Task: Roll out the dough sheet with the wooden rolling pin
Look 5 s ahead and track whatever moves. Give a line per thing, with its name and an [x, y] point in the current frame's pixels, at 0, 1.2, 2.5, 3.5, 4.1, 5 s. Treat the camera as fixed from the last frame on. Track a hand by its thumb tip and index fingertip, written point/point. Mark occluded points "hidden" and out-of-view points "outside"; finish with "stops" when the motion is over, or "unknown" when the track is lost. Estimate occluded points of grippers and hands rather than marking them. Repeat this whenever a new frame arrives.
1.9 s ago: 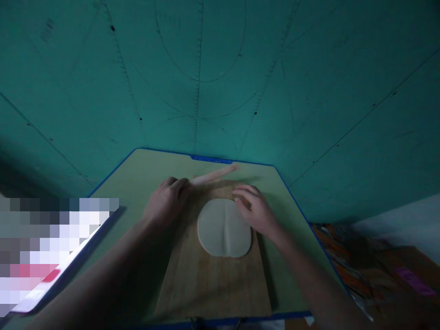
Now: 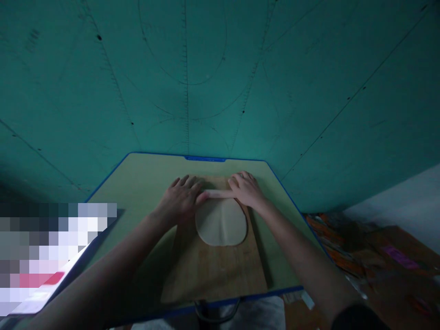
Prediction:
wooden rolling pin: [217, 194] [216, 198] [215, 217] [225, 234] [221, 227] [233, 249]
left hand: [208, 193]/[202, 186] [200, 189]/[200, 192] [203, 203]/[198, 210] [227, 254]/[217, 221] [223, 239]/[213, 208] [220, 298]/[223, 253]
right hand: [228, 179]/[229, 180] [230, 193]/[231, 182] [231, 200]/[231, 203] [239, 240]/[238, 214] [240, 224]/[235, 205] [260, 271]/[252, 243]

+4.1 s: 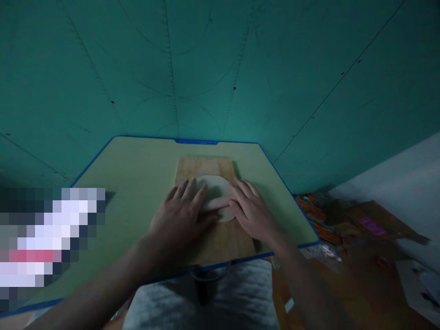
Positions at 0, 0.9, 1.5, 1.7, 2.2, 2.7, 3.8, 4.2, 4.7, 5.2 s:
wooden rolling pin: [213, 204] [225, 222] [205, 163] [189, 147] [188, 149] [186, 149] stops
left hand: [216, 215]/[206, 188] [213, 262]/[215, 225] [191, 190]/[187, 189] [189, 172]/[180, 169] [187, 180]/[179, 175] [186, 179]/[178, 176] [184, 179]/[179, 175] stops
right hand: [231, 201]/[227, 185] [250, 240]/[242, 216] [273, 202]/[265, 206] [248, 203]/[243, 208] [231, 237]/[221, 226] [194, 246]/[200, 210] [202, 254]/[200, 218] [210, 211]/[216, 187] [182, 216]/[190, 188] [184, 208]/[190, 188]

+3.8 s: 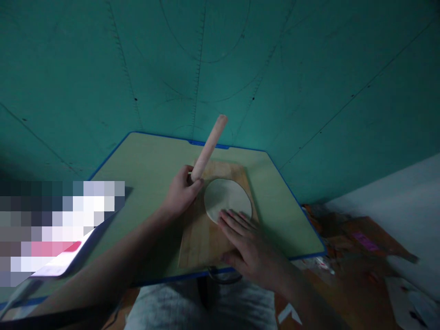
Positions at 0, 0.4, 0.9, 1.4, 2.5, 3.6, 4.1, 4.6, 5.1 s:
right hand: [217, 256]/[215, 220] [225, 214]/[229, 190] [199, 216]/[205, 190] [199, 208]/[204, 189] [252, 202]/[252, 183] [243, 198]/[241, 182] [293, 195]/[292, 186] [312, 209]/[308, 200] [302, 178]/[292, 178]

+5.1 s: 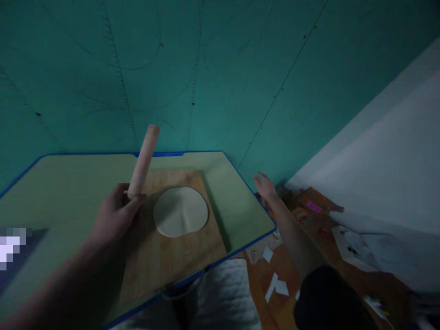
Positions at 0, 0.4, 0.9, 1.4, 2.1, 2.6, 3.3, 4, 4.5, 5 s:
wooden rolling pin: [142, 168] [143, 169] [157, 174] [177, 203] [171, 194] [170, 195] [163, 203] [156, 212] [175, 213] [158, 218]
left hand: [148, 195]/[140, 194] [147, 195]/[139, 194] [152, 199]/[146, 195] [163, 215]/[168, 208] [159, 208]/[159, 206] [149, 208]/[149, 204] [166, 227]/[146, 203] [142, 248]/[154, 213] [194, 261]/[202, 243] [160, 268]/[175, 244]
right hand: [249, 172]/[244, 173] [246, 159]/[218, 160] [232, 154]/[205, 156] [208, 143]/[194, 146] [179, 177]/[181, 182] [189, 175]/[193, 184] [178, 186]/[174, 183] [146, 185]/[150, 174] [171, 191]/[164, 179] [132, 188]/[128, 182]

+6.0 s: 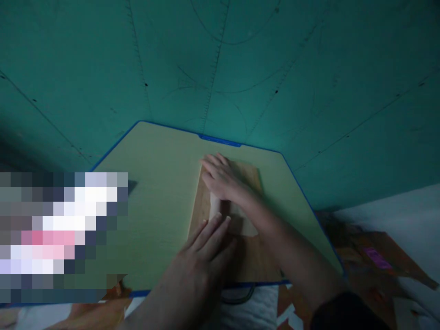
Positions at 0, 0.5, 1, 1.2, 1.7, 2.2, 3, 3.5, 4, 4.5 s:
wooden rolling pin: [216, 207] [226, 206] [227, 199] [230, 202] [245, 205] [241, 205] [253, 234] [248, 215] [243, 203] [250, 231]
left hand: [225, 262]/[242, 242] [243, 269]/[262, 254] [217, 232]/[228, 202] [219, 230]/[226, 203] [214, 226]/[248, 210] [239, 219]/[226, 190] [241, 223]/[241, 200] [240, 187]/[238, 180] [243, 174]/[237, 177] [241, 241]/[240, 220]
right hand: [203, 172]/[198, 160] [221, 178]/[214, 166] [235, 184]/[230, 173] [243, 196]/[240, 177] [255, 174]/[248, 174] [255, 192]/[250, 180] [262, 271]/[282, 233] [266, 228]/[271, 199] [264, 204]/[263, 186] [270, 259]/[276, 220]

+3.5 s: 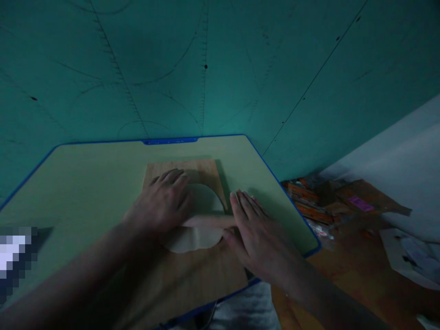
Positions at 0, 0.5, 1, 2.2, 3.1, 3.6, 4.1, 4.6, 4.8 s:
wooden rolling pin: [204, 222] [200, 209] [202, 243] [203, 218] [101, 221] [78, 237] [166, 229] [175, 210] [168, 192]
left hand: [190, 193]/[192, 183] [189, 177]/[189, 181] [190, 261]/[191, 234] [193, 223]/[181, 206] [110, 228]/[129, 223] [77, 246]/[115, 232] [121, 271]/[131, 257] [149, 227]/[144, 215] [144, 204]/[117, 212]
right hand: [224, 231]/[228, 196] [222, 203]/[222, 181] [232, 266]/[228, 222] [225, 204]/[219, 188] [213, 199]/[210, 185] [192, 212]/[191, 195] [226, 211]/[224, 194] [203, 182]/[214, 198] [200, 169]/[214, 182]

